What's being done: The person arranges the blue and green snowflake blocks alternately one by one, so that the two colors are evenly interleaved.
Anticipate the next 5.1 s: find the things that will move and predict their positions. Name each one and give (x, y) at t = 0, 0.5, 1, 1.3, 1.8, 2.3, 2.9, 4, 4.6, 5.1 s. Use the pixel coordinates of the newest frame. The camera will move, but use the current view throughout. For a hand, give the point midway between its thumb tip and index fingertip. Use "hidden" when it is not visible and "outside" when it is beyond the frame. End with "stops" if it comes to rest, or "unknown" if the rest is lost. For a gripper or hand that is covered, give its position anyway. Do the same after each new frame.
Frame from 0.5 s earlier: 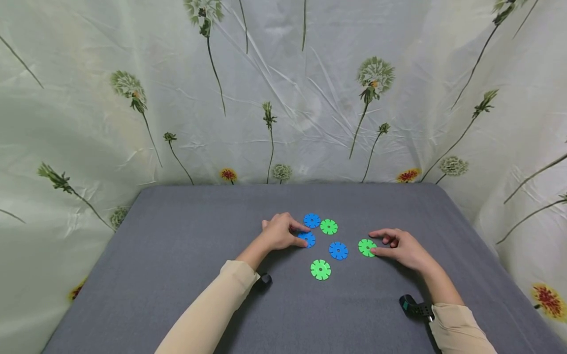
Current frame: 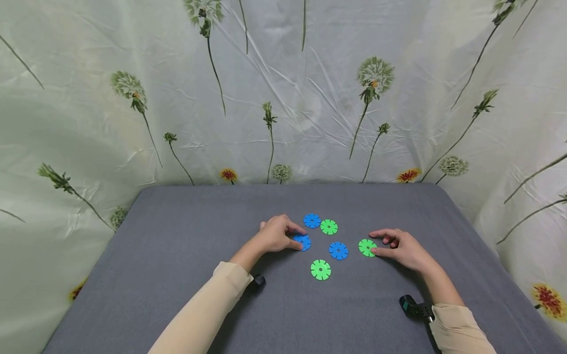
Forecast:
blue snowflake block: (302, 243) (296, 244) (295, 244) (296, 244) (295, 243) (296, 243) (270, 228) (231, 221) stops
left hand: (303, 243) (297, 245) (295, 246) (295, 247) (295, 246) (295, 247) (270, 230) (230, 223) stops

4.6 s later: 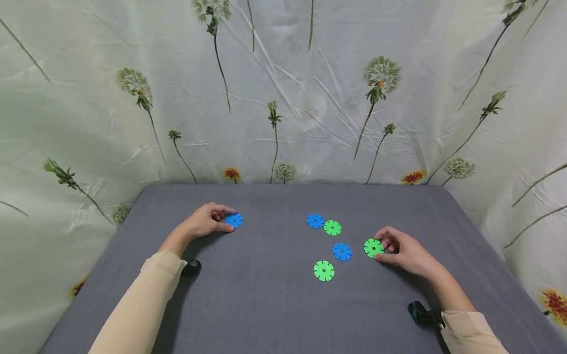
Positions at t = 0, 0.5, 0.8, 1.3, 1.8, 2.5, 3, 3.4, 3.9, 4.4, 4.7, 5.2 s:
green snowflake block: (373, 248) (374, 247) (374, 248) (374, 248) (374, 243) (334, 213) (293, 212) (274, 214) (258, 220) stops
right hand: (372, 251) (370, 248) (369, 251) (370, 251) (371, 248) (331, 217) (290, 216) (269, 218) (253, 222) stops

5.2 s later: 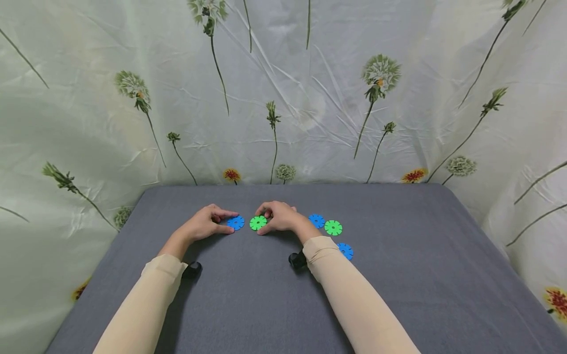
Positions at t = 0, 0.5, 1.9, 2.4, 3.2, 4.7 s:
left hand: (232, 223) (233, 223) (234, 224) (246, 222) (257, 225) (257, 224)
right hand: (253, 225) (254, 226) (276, 215) (306, 215) (315, 222) (315, 224)

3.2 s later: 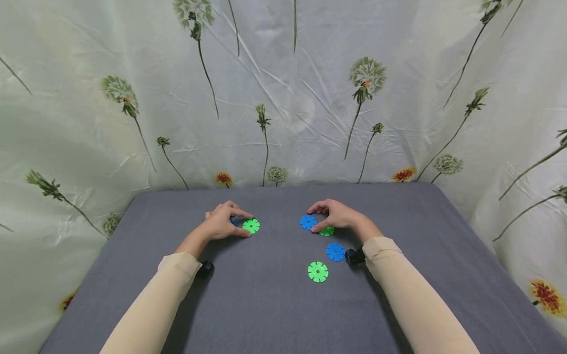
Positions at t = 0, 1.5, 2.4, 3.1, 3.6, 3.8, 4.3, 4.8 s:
blue snowflake block: (308, 222) (307, 223) (307, 221) (306, 222) (303, 221) (298, 220) (284, 223) (276, 226)
right hand: (307, 223) (307, 225) (307, 224) (303, 225) (299, 224) (294, 224) (281, 225) (272, 228)

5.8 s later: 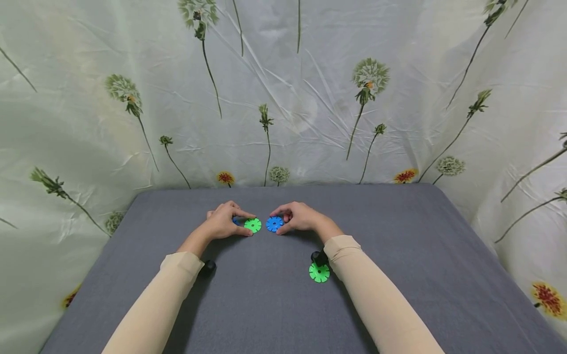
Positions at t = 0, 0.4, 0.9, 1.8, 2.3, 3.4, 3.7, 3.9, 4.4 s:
left hand: (251, 226) (251, 226) (266, 223) (275, 226) stops
right hand: (270, 226) (274, 223) (294, 221) (317, 227) (325, 230) stops

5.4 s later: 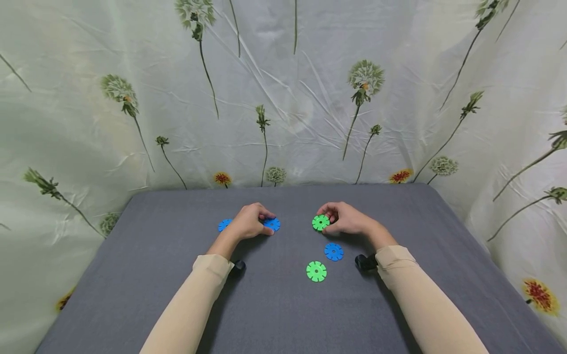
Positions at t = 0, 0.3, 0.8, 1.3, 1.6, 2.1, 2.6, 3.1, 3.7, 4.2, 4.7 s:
green snowflake block: (321, 222) (310, 219) (297, 222) (293, 224) stops
left hand: (272, 226) (272, 226) (272, 226) (272, 225) (272, 225) (272, 225) (273, 226) (272, 225) (273, 226) (280, 224) (290, 224)
right hand: (318, 226) (307, 223) (294, 224) (289, 226) (289, 227) (289, 227) (289, 227) (289, 227) (296, 225) (310, 232) (322, 240)

